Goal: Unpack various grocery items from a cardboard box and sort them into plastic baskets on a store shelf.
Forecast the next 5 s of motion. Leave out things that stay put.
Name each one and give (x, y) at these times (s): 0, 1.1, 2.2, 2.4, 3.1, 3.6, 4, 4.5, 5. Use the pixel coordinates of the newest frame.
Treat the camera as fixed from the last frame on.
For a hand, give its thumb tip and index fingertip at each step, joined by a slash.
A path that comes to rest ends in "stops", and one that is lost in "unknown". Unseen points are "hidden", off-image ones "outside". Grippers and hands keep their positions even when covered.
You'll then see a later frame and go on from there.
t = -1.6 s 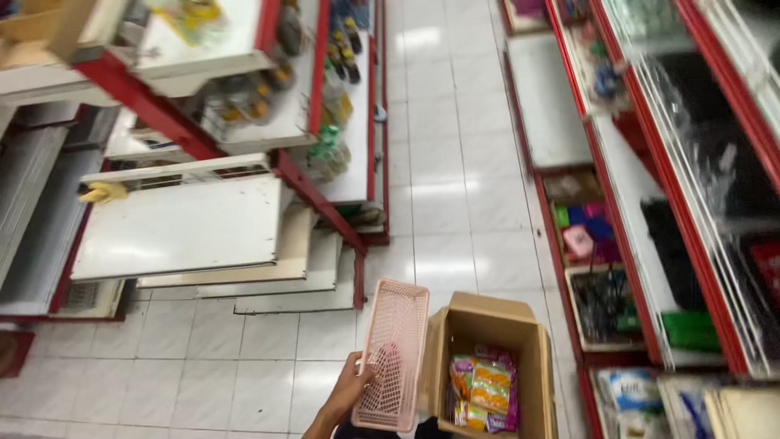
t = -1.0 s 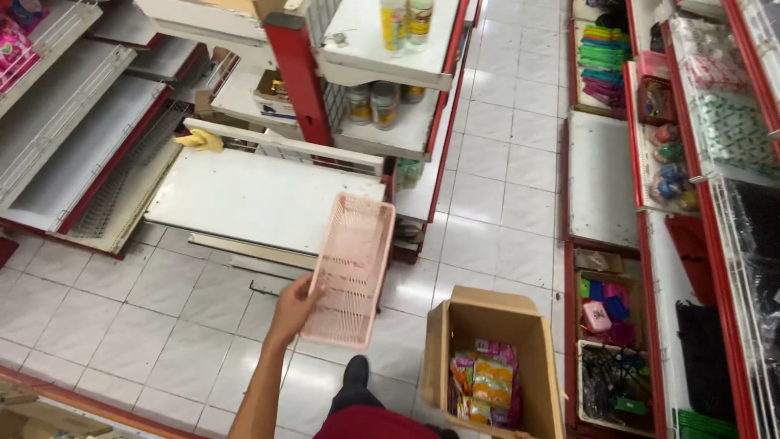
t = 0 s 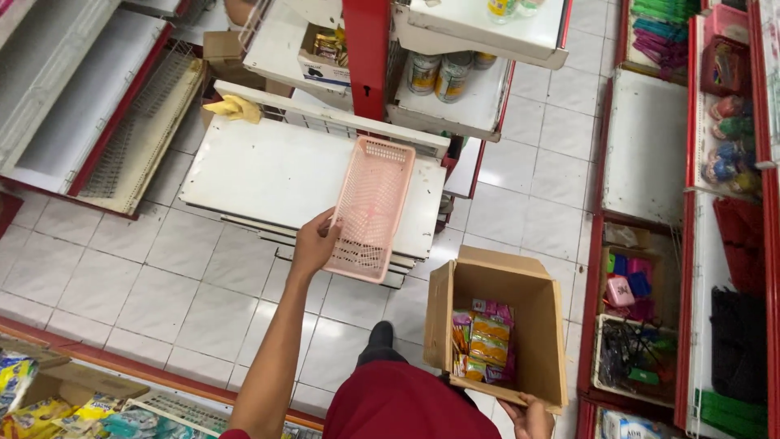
pink plastic basket: (370, 209) (458, 215) stops
open cardboard box: (500, 329) (548, 367) (589, 408) (581, 406) (581, 401) (631, 401) (618, 345) (594, 308) (636, 365)
bundle of orange sachets: (490, 340) (490, 340) (504, 349) (509, 349) outside outside outside outside outside
left hand: (339, 225)/(336, 207) (487, 370)/(487, 360) (522, 414)/(521, 413) (519, 411)/(517, 405) (525, 396)/(525, 389) (580, 382)/(577, 384) (575, 332)/(572, 335) (554, 302)/(552, 298) (592, 354)/(586, 354)
right hand: (526, 395)/(523, 393) outside (522, 349)/(520, 351) (527, 357)/(522, 359) outside outside outside outside outside

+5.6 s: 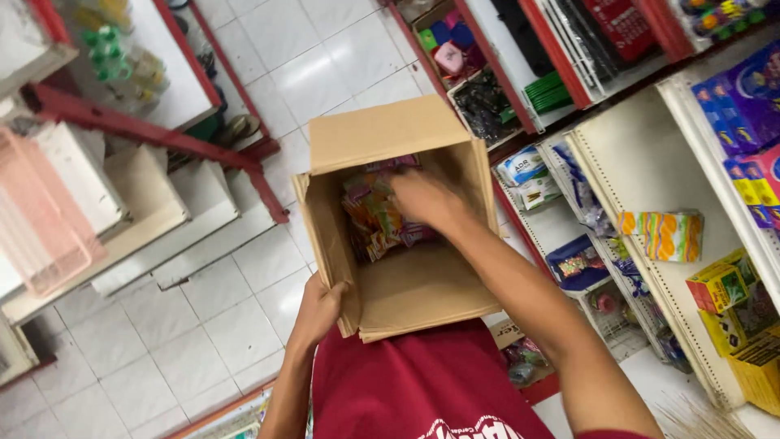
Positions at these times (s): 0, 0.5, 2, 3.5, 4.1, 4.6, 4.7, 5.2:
open cardboard box: (397, 226) (380, 247) (350, 241) (394, 233) (423, 203) (362, 193) (358, 198) (342, 188)
bunch of pink sachets: (397, 198) (387, 235) (374, 237) (395, 255) (395, 238) (394, 202) (414, 209) (468, 281)
left hand: (343, 290)/(349, 283) (309, 319)/(317, 311) (273, 314)/(287, 304) (308, 299)/(316, 272) (348, 267)/(354, 254) (334, 240)/(334, 232) (329, 236)/(328, 228) (315, 229)/(316, 221)
right hand: (398, 202)/(394, 183) (364, 165)/(349, 161) (374, 226)/(379, 215) (386, 275)/(406, 244) (392, 249)/(402, 228) (392, 222)/(388, 200) (405, 220)/(405, 195) (466, 279)/(465, 281)

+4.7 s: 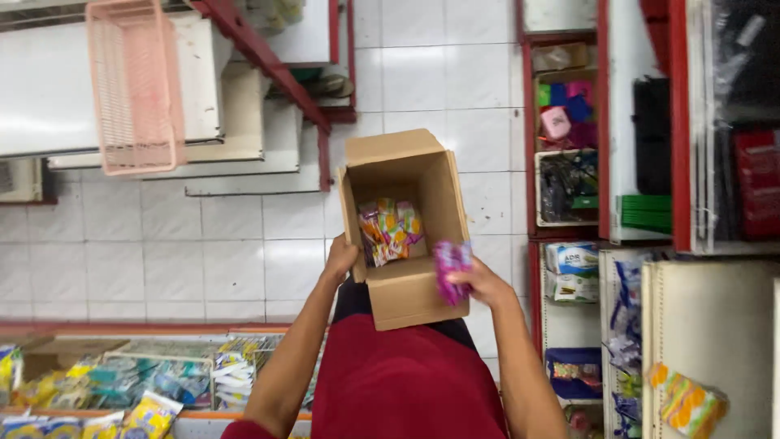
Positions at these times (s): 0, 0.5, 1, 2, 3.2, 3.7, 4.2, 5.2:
open cardboard box: (403, 226) (386, 196) (355, 210) (339, 220) stops
bunch of pink sachets: (452, 271) (456, 346) (437, 319) (320, 238) (162, 211) (128, 198) (121, 189) (109, 191)
pink sachet: hidden hidden hidden hidden (87, 155) outside (39, 122) (13, 94)
left hand: (361, 248)/(362, 238) (344, 223)/(347, 214) (343, 242)/(340, 236) (315, 235)/(342, 221) (132, 196)/(180, 179) (102, 185)/(147, 170) (95, 177)/(138, 162) (84, 179)/(126, 164)
right hand: (440, 279)/(449, 250) (456, 343)/(453, 343) (431, 321)/(436, 316) (289, 262)/(320, 215) (209, 144)/(228, 125) (151, 161)/(173, 109) (179, 145)/(194, 151) (162, 90)/(171, 91)

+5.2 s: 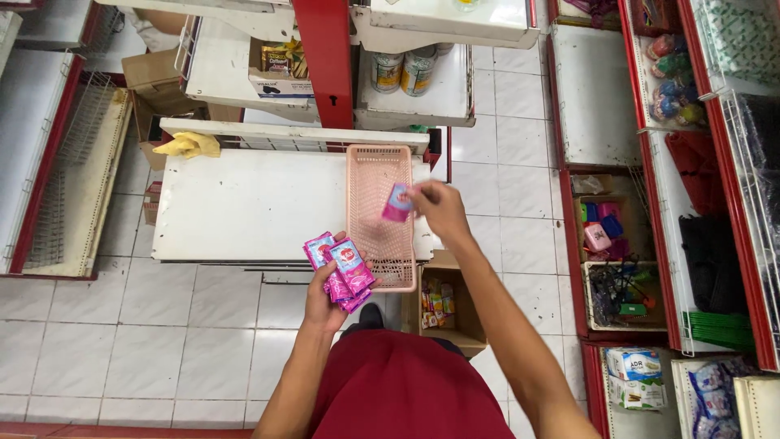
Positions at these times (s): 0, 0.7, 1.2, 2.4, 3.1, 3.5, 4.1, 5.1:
pink plastic basket: (380, 217) (380, 217) (395, 238) (398, 227) stops
bunch of pink sachets: (340, 271) (347, 272) (353, 268) (373, 264) (370, 267) (366, 267) (341, 259) (351, 261)
pink sachet: (397, 202) (391, 151) (409, 163) stops
pink sachet: hidden hidden hidden hidden (404, 253) (395, 246) (403, 236) (388, 175)
left hand: (333, 259)/(348, 246) (338, 259)/(354, 250) (345, 256)/(361, 249) (365, 251)/(376, 251) (372, 249)/(378, 243) (363, 256)/(374, 251) (334, 244)/(348, 236) (349, 246)/(359, 240)
right hand: (408, 192)/(409, 193) (399, 141)/(397, 126) (416, 213)/(421, 190) (392, 248)/(394, 229) (411, 247)/(409, 240) (397, 264)/(397, 241) (408, 230)/(405, 217) (394, 177)/(385, 164)

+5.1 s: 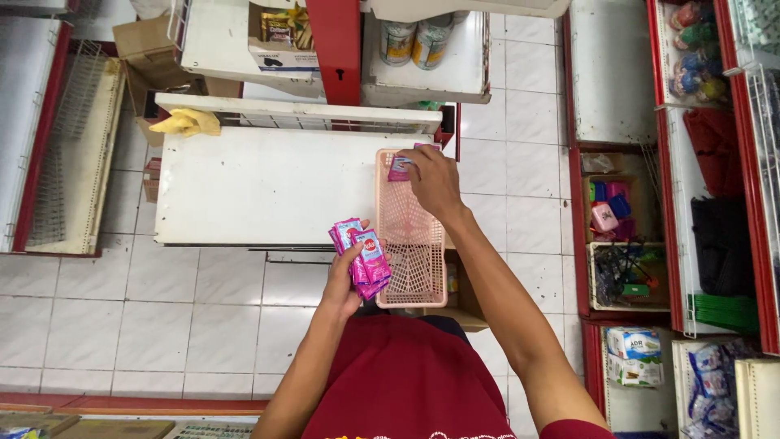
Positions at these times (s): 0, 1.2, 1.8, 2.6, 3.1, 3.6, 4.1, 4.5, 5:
bunch of pink sachets: (361, 257) (366, 259) (369, 256) (376, 260) (367, 269) (372, 267) (375, 260) (379, 258) (371, 270)
pink sachet: hidden hidden hidden (399, 257) (432, 201) (424, 163) stops
pink sachet: hidden hidden hidden hidden hidden hidden hidden (394, 253) (417, 195)
left hand: (359, 243)/(369, 235) (363, 242)/(371, 232) (365, 243)/(371, 235) (385, 255)/(375, 245) (375, 256)/(371, 245) (371, 257)/(375, 242) (377, 254)/(377, 243) (381, 250)/(381, 245) (373, 255)/(380, 249)
right hand: (406, 168)/(397, 155) (404, 156)/(397, 148) (397, 199)/(399, 176) (412, 281)/(412, 251) (445, 183)/(442, 185) (433, 159)/(426, 147) (414, 200)/(412, 177) (396, 291)/(388, 249) (421, 188)/(421, 183)

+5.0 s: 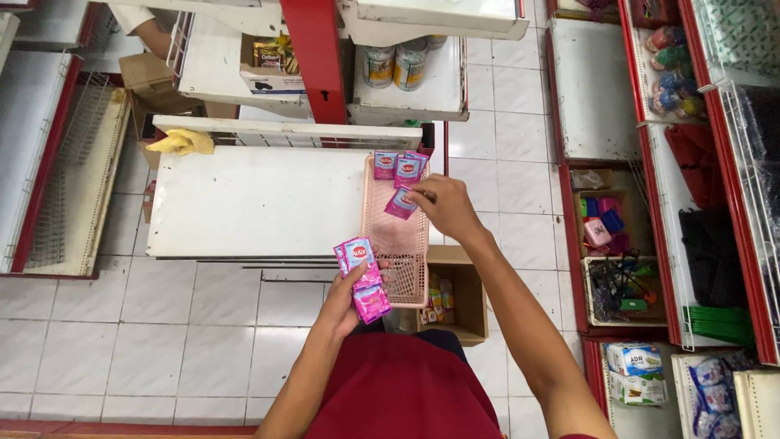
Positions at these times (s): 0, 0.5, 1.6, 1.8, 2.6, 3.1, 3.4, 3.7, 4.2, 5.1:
bunch of pink sachets: (362, 279) (364, 274) (363, 272) (361, 273) (365, 262) (357, 264) (354, 267) (357, 266) (351, 255) (350, 255)
pink sachet: (402, 202) (382, 170) stops
pink sachet: hidden hidden (405, 201) (406, 186) (402, 175) stops
pink sachet: hidden hidden hidden hidden (378, 269) (390, 248) (390, 202) (382, 183) stops
pink sachet: hidden hidden hidden hidden hidden hidden hidden hidden (372, 257) (406, 188)
left hand: (363, 264)/(371, 259) (360, 263)/(367, 260) (361, 252)/(371, 248) (357, 259)/(369, 249) (369, 251)/(367, 238) (367, 251)/(370, 241) (359, 259)/(363, 246) (358, 260)/(365, 241) (363, 246)/(360, 241) (350, 250)/(362, 248)
right hand: (407, 198)/(407, 193) (385, 168)/(381, 156) (416, 201)/(414, 199) (413, 181)/(411, 175) (380, 291)/(379, 254) (409, 251)/(405, 249) (397, 201)/(393, 189) (386, 176)/(384, 169) (374, 257)/(378, 230) (415, 185)/(412, 170)

